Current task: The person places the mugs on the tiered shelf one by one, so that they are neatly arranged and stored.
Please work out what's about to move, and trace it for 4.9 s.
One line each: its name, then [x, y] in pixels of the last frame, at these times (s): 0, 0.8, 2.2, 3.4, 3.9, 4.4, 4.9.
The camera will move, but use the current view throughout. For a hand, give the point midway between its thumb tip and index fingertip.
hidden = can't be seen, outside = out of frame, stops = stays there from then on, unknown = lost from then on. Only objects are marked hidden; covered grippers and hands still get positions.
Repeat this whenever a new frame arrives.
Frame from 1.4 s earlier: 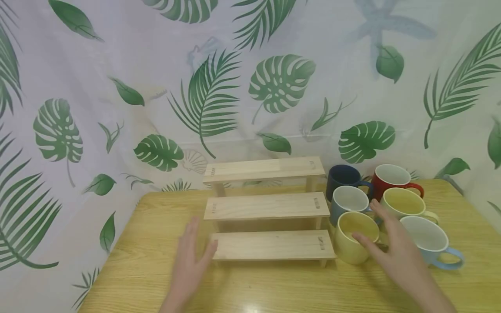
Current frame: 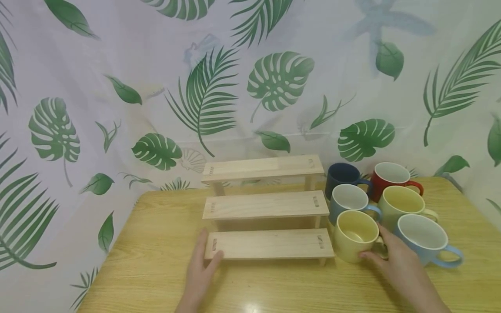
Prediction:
pale yellow mug: [355, 236] [356, 235] [356, 236] [353, 239] [360, 229] [352, 208] [302, 180]
right hand: [362, 233] [366, 238] [366, 237] [369, 246] [379, 241] [371, 223] [324, 186]

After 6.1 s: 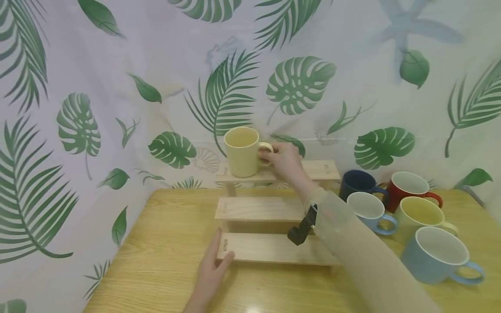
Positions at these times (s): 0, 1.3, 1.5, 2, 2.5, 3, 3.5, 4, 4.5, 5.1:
right hand: [265, 153] [261, 155] [260, 154] [266, 152] [296, 168] [324, 196] [352, 214] [390, 232] [422, 242] [438, 253]

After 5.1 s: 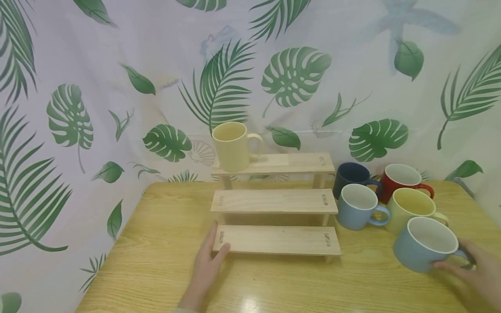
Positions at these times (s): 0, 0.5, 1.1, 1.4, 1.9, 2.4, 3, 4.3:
light blue mug with white interior: [426, 244] [423, 244] [415, 245] [403, 245] [385, 242] [374, 227] [362, 182] [306, 143]
right hand: [428, 243] [428, 249] [423, 256] [411, 253] [397, 254] [389, 239] [378, 200] [323, 149]

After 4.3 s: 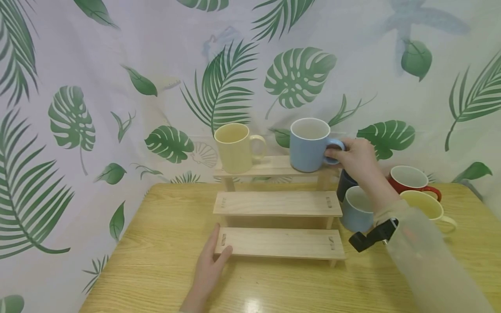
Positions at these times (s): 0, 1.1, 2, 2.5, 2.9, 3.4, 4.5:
right hand: [327, 151] [321, 150] [345, 161] [359, 188] [368, 199] [373, 204] [371, 227]

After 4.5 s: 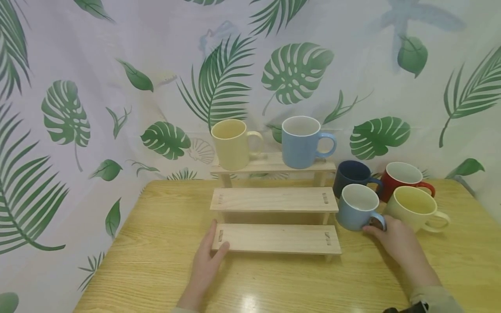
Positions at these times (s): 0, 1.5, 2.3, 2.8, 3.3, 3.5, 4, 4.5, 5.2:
light blue mug with white interior: [358, 207] [369, 197] [313, 194] [266, 191] [241, 185] [235, 184] [230, 185] stops
right hand: [367, 223] [381, 210] [333, 202] [290, 196] [268, 190] [263, 188] [258, 187] stops

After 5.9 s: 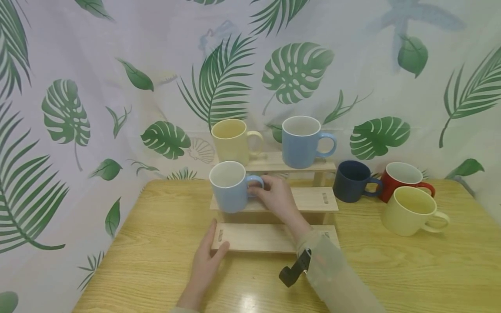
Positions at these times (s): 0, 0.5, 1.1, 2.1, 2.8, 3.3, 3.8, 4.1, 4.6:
pale yellow mug: [409, 210] [409, 210] [409, 210] [409, 210] [410, 211] [404, 211] [393, 210] [384, 211] [374, 210]
right hand: [257, 186] [264, 183] [315, 194] [409, 190] [412, 209] [414, 215] [403, 215] [396, 212] [388, 211]

